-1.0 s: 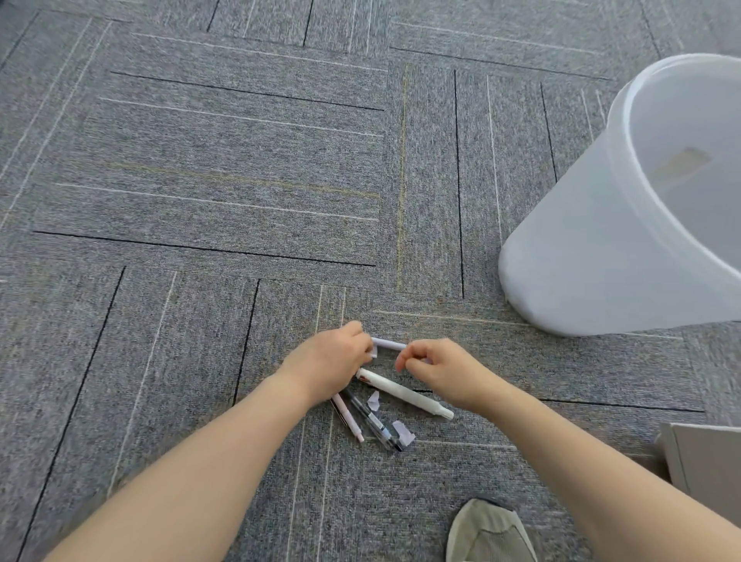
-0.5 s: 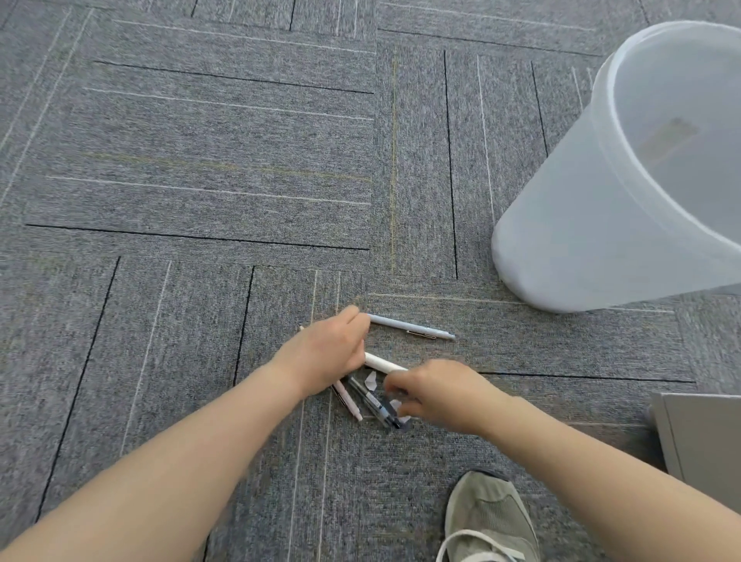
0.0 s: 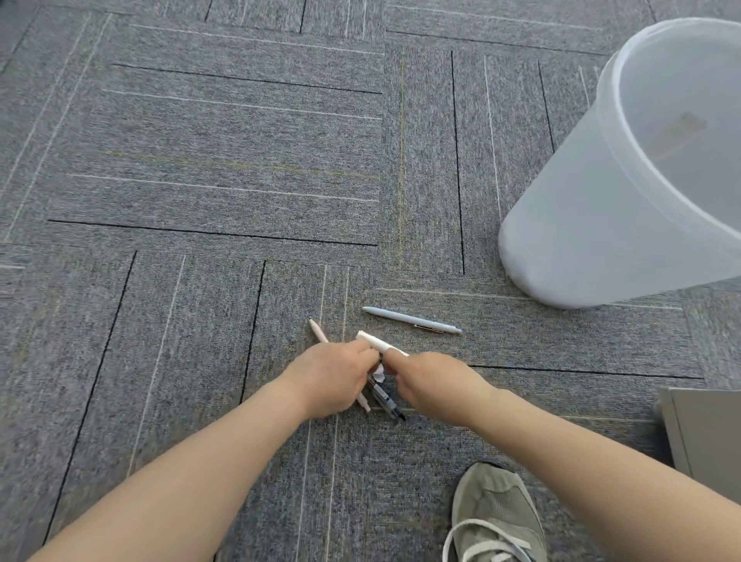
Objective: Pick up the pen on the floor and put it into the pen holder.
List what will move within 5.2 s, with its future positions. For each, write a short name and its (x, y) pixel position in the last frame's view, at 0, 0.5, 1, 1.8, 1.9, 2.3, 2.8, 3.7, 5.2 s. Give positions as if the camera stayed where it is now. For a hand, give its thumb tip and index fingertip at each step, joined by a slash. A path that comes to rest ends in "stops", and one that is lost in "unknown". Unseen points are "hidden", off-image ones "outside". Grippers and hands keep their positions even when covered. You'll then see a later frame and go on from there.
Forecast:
pink pen and black pen: (373, 395) (373, 395) (373, 395) (373, 395) (373, 395) (373, 395) (306, 324) hidden hidden
white marker and light blue pen: (397, 333) (397, 333) (397, 333) (397, 333) (397, 333) (383, 326) (372, 326) hidden hidden
larger white paper scrap: (397, 374) (387, 347) (570, 97) hidden hidden hidden hidden hidden hidden
left hand: (370, 364)/(370, 367) (344, 357)/(331, 363) (484, 106)/(457, 157) (586, 12)/(595, 39) (440, 121)/(446, 132) (332, 340)/(285, 334) (301, 332)/(295, 340) unknown
right hand: (400, 371)/(388, 357) (389, 348)/(390, 349) (555, 104)/(556, 120) (713, 17)/(684, 18) (504, 139)/(489, 140) (382, 336)/(397, 302) (380, 323)/(380, 321) unknown

